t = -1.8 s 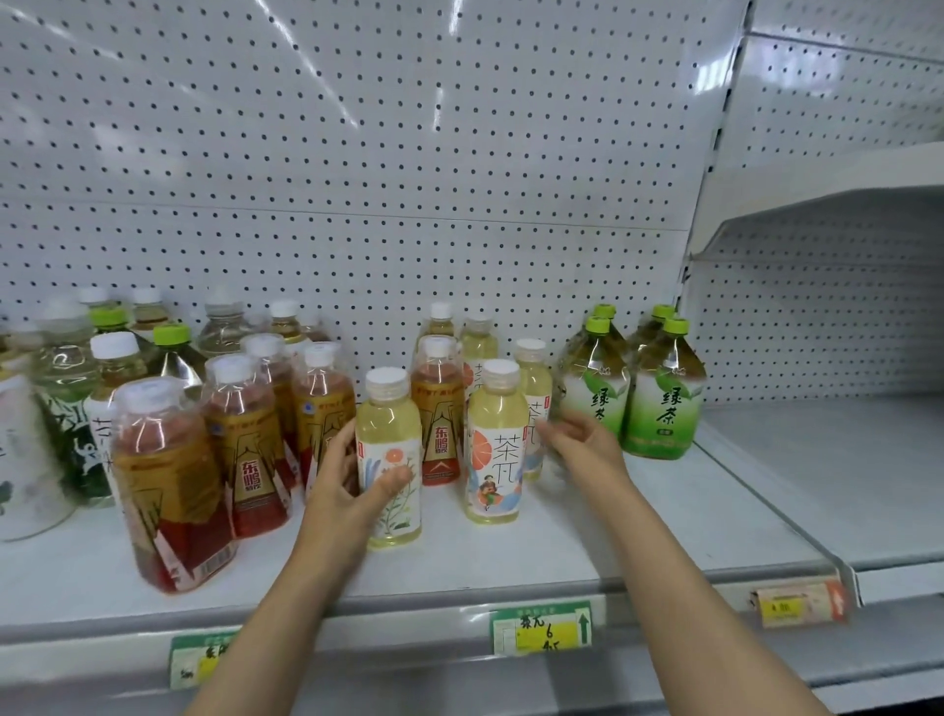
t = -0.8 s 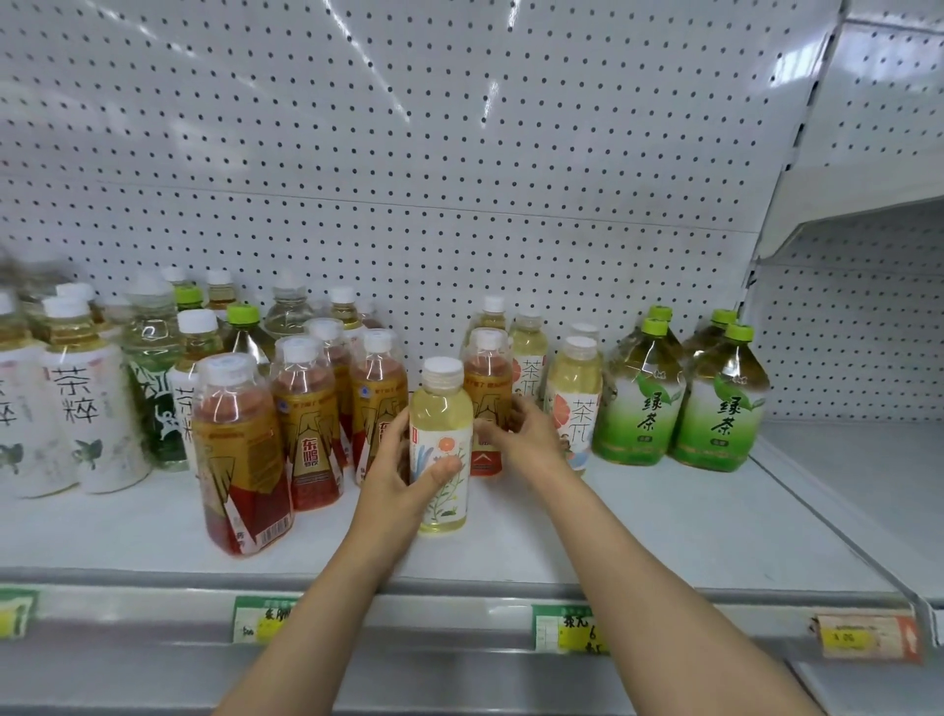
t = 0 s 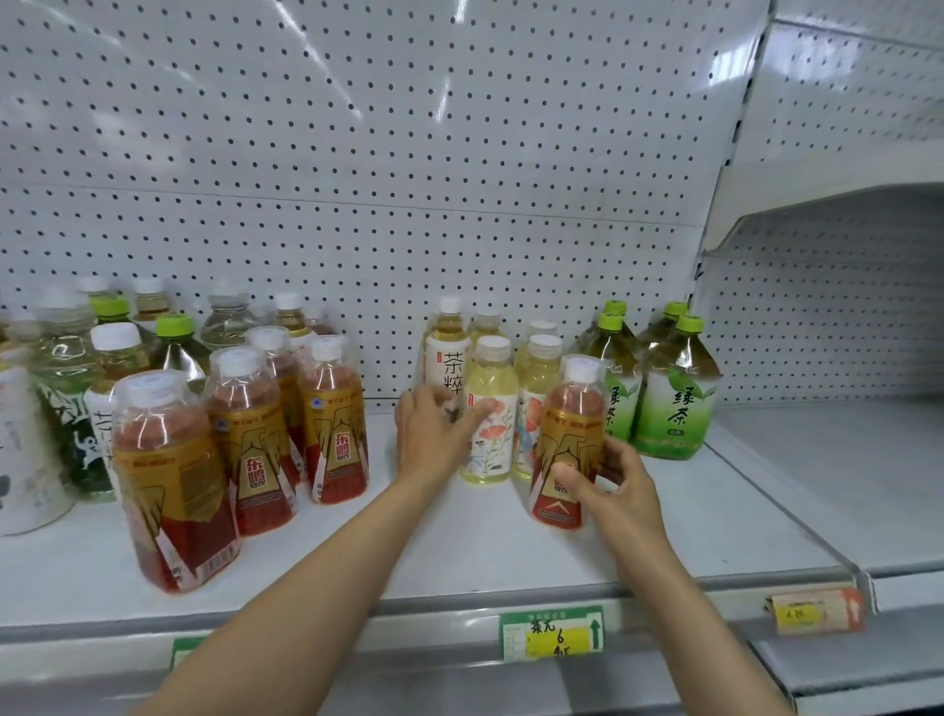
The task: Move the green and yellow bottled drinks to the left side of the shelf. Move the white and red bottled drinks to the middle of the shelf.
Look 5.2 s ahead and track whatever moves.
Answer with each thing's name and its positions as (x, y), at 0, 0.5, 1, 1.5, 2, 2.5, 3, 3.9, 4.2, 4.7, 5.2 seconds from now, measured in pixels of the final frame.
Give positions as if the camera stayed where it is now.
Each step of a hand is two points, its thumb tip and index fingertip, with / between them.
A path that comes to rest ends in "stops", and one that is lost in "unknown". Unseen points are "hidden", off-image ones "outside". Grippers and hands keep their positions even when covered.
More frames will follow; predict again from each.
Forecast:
red and gold energy drink bottle: (568, 441) (572, 441) (568, 444) (334, 375) (93, 358) (261, 462) (286, 461) stops
white-label tea bottle: (447, 362) (445, 378) (415, 431) (122, 393) outside (22, 467) (44, 469) outside outside outside outside
left hand: (488, 396)/(452, 396) (466, 374)/(436, 363) (435, 417)/(413, 393) (91, 357)/(130, 339) outside (2, 457)/(10, 416) (15, 464)/(18, 423) outside outside outside outside
right hand: (556, 468)/(589, 433) (556, 468)/(591, 434) (550, 462)/(586, 435) (357, 373)/(366, 377) (128, 353)/(207, 357) (274, 476)/(310, 451) (285, 485)/(330, 444) outside outside outside outside

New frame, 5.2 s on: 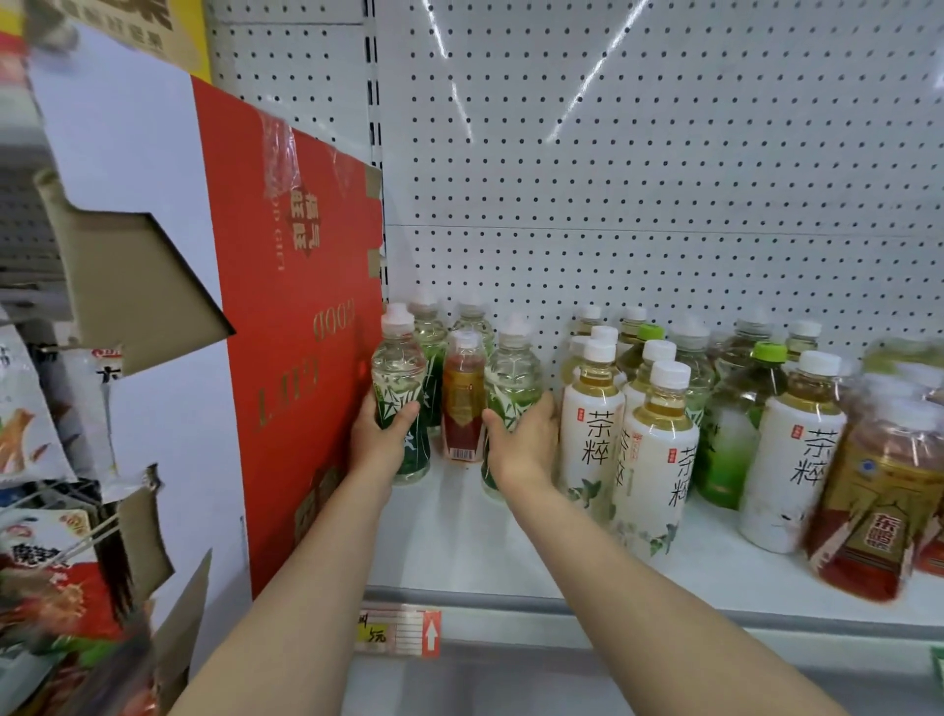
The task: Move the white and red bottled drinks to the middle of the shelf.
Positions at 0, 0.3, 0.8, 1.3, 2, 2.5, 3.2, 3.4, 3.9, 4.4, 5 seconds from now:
white-label tea bottle: (656, 464) (656, 464) (656, 464) (656, 464) (656, 464) (656, 464) (656, 464) (669, 459) (555, 432) (537, 390) (542, 323)
green sports drink bottle: (400, 394) (409, 383) (420, 377) stops
green sports drink bottle: (512, 406) (497, 429) (523, 446) (474, 416) (460, 398) stops
red and gold energy drink bottle: (463, 399) (463, 399) (467, 401) (406, 461) (511, 454) (732, 470) (759, 503) (741, 495) (727, 494) (723, 487) (723, 485)
white-label tea bottle: (592, 431) (592, 431) (592, 431) (592, 431) (592, 431) (600, 443) (568, 402) (601, 310) stops
white-label tea bottle: (603, 337) (603, 337) (603, 337) (603, 337) (603, 337) (603, 337) (603, 337) (603, 337) (603, 337) (603, 337) (546, 407)
left hand: (416, 399)/(385, 378) (423, 388)/(388, 374) (488, 349)/(478, 327) (423, 378)/(390, 333) (542, 382)/(521, 388) (624, 394)/(586, 371) (595, 388)/(533, 360) (744, 478)/(657, 387) (598, 428)/(543, 369) (562, 386)/(534, 338) (562, 347)/(542, 334)
right hand: (487, 410)/(538, 397) (465, 438)/(507, 411) (494, 461)/(539, 419) (449, 426)/(490, 395) (501, 488)/(526, 429) (740, 490)/(758, 449) (756, 511)/(789, 485) (734, 507)/(773, 479) (722, 511)/(762, 472) (716, 509)/(748, 467) (724, 507)/(750, 466)

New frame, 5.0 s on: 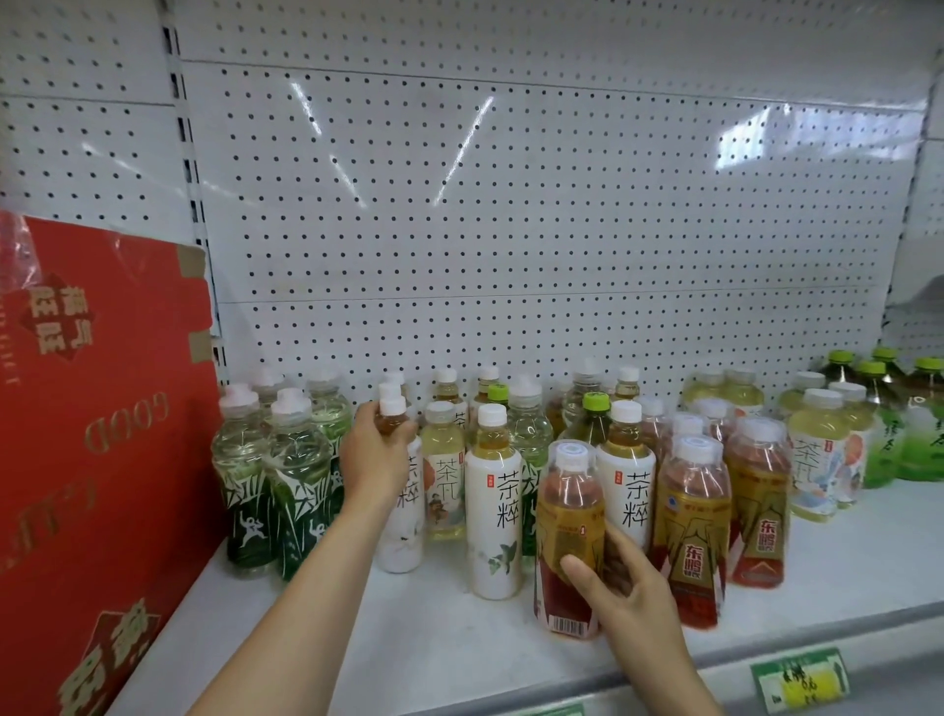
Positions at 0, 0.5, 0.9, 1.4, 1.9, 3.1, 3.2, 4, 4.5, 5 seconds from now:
red and gold energy drink bottle: (569, 539) (570, 540) (560, 531) (553, 536) (554, 538) (718, 477) (783, 457) outside outside (818, 492)
white-label tea bottle: (398, 484) (388, 457) stops
white-label tea bottle: (494, 502) (493, 501) (404, 522) (377, 521) stops
yellow tea bottle with grapefruit label: (441, 471) (441, 471) (441, 471) (441, 471) (473, 458) (655, 458) (702, 455) (877, 488) (885, 469) (880, 471)
red and gold energy drink bottle: (692, 530) (692, 530) (692, 530) (692, 530) (692, 530) (692, 530) (692, 530) (692, 530) (692, 530) (698, 508)
left hand: (409, 418)/(391, 406) (534, 461)/(483, 406) (440, 478)/(409, 438) (491, 419)/(445, 379) (466, 443)/(456, 403) (636, 477)/(595, 435) (685, 464)/(623, 422) (895, 506)/(836, 465) (889, 485)/(856, 470) (764, 477)/(692, 464)
right hand: (562, 568)/(584, 518) (563, 568)/(580, 517) (553, 561)/(570, 514) (549, 568)/(566, 516) (552, 573)/(567, 517) (738, 516)/(728, 450) (813, 494)/(783, 437) outside outside (839, 519)/(832, 454)

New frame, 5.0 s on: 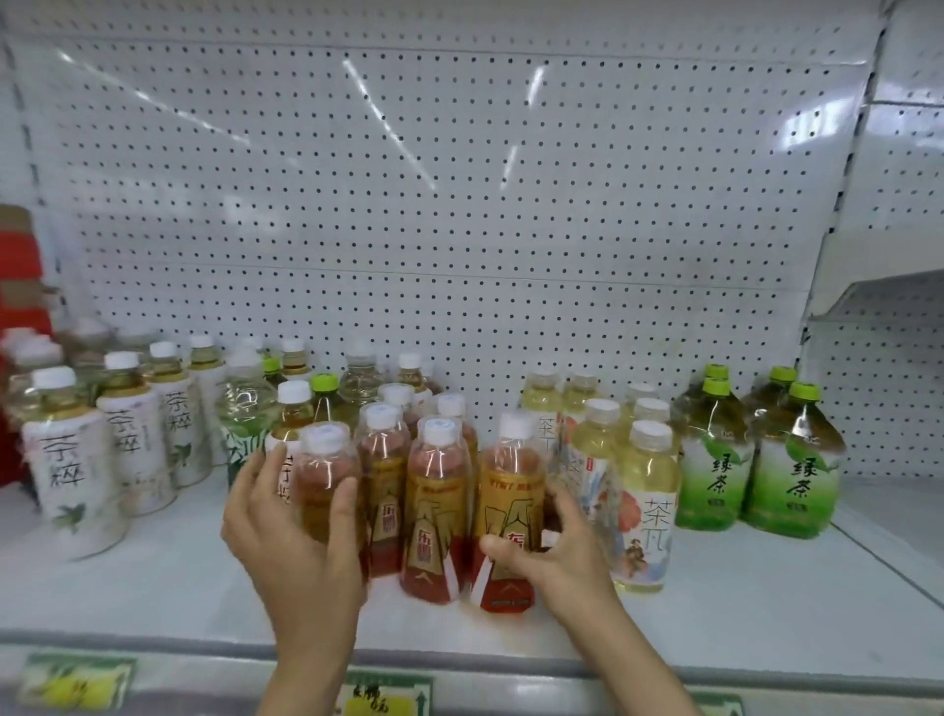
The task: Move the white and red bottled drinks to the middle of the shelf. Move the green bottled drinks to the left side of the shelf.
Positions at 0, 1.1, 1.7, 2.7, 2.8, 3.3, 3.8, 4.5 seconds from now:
red and gold energy drink bottle: (438, 511) (441, 505) (444, 485) stops
red and gold energy drink bottle: (510, 512) (503, 472) (498, 483) stops
red and gold energy drink bottle: (329, 502) (353, 523) (345, 529) (372, 526) stops
white-label tea bottle: (291, 435) (291, 435) (297, 475) (82, 483) (86, 482) (193, 438) (167, 420) (167, 420)
green sports drink bottle: (248, 416) (248, 416) (248, 416) (248, 416) (245, 439) (243, 485) (225, 486) (234, 485)
large green tea bottle: (232, 425) (232, 425) (232, 425) (232, 425) (232, 425) (232, 425) (250, 425) (195, 475)
left hand: (350, 477)/(283, 451) (382, 529)/(311, 482) (314, 477)/(290, 433) (119, 485)/(58, 426) (122, 486)/(62, 427) (202, 442)/(181, 407) (254, 387)/(233, 349) (196, 399)/(198, 367)
right hand: (477, 542)/(532, 473) (435, 504)/(480, 426) (288, 508)/(354, 415) (191, 420)/(273, 365) (199, 428)/(275, 372) (192, 467)/(276, 407) (190, 481)/(253, 411) (174, 484)/(287, 452)

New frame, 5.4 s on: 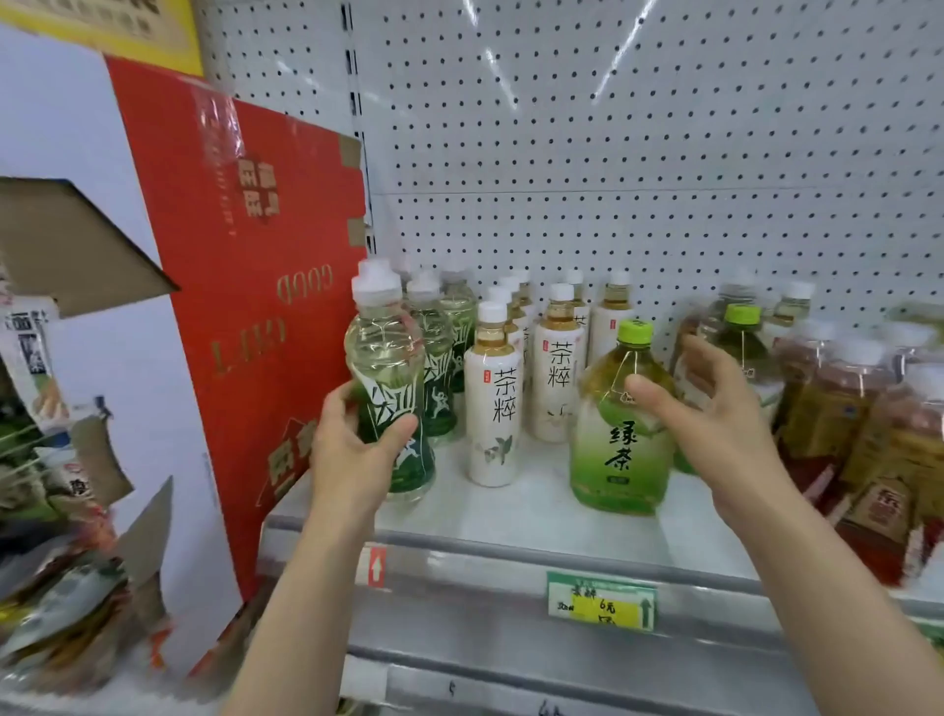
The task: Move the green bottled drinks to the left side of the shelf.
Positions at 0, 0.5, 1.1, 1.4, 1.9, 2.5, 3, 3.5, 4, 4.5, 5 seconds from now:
red and gold energy drink bottle: (900, 472) (900, 472) (900, 472) (900, 472) (900, 472) (900, 472) (900, 472) (900, 472) (900, 472) outside (906, 475)
large green tea bottle: (624, 421) (623, 419) (718, 430) (876, 471) outside outside outside outside outside stops
large green tea bottle: (736, 376) (736, 376) (736, 376) (714, 393) (676, 414) outside outside outside outside stops
left hand: (414, 418)/(368, 376) (386, 397)/(361, 366) (651, 342)/(637, 327) (757, 407)/(688, 355) (711, 433)/(663, 400) outside outside outside outside outside outside/(913, 385)
right hand: (623, 380)/(678, 330) (607, 471)/(637, 406) (703, 459)/(727, 432) (879, 500)/(849, 479) outside/(923, 465) outside outside outside outside outside outside

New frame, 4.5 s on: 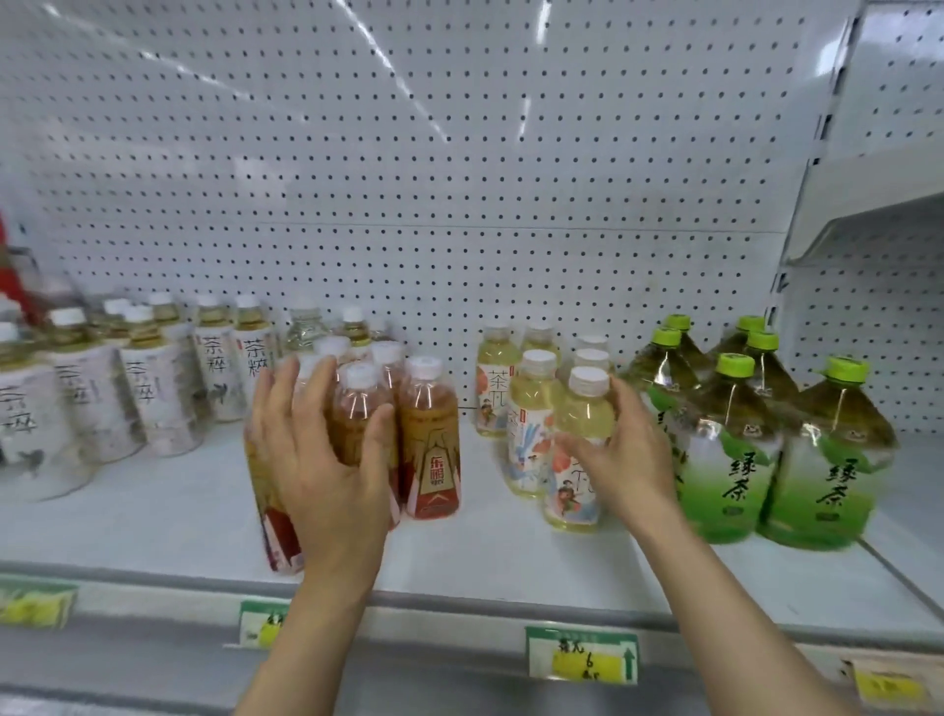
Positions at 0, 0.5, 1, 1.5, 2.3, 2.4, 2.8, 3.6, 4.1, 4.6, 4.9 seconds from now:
red and gold energy drink bottle: (429, 437) (424, 437) (388, 426) (372, 401) (372, 401) (372, 401) (372, 401) hidden hidden hidden hidden
red and gold energy drink bottle: (288, 472) (292, 474) (262, 465) (247, 469) (281, 467) (281, 468) (288, 472) (357, 427) (328, 431) stops
green sports drink bottle: (305, 329) (305, 329) (301, 371) (231, 389) (114, 391) (114, 391) (114, 391) (114, 391) (129, 398) (144, 399) (166, 392)
white-label tea bottle: (354, 328) (354, 328) (354, 328) (354, 328) (354, 328) (354, 328) (315, 372) (191, 421) (215, 422) (181, 421) (204, 422)
left hand: (378, 403)/(323, 365) (306, 422)/(272, 395) (309, 327)/(296, 325) (242, 344)/(228, 323) (271, 305)/(282, 289) (322, 304)/(335, 302) (317, 319)/(322, 321) (205, 349)/(219, 340) (156, 411)/(134, 384) (171, 412)/(141, 391) (195, 405)/(160, 384)
right hand: (550, 434)/(596, 374) (404, 403)/(444, 341) (311, 400)/(356, 354) (218, 469)/(280, 382) (249, 463)/(317, 381) (250, 465)/(318, 380) (252, 481)/(315, 434) (273, 428)/(324, 406) (184, 449)/(240, 406) (149, 446)/(210, 412) (171, 449)/(231, 412)

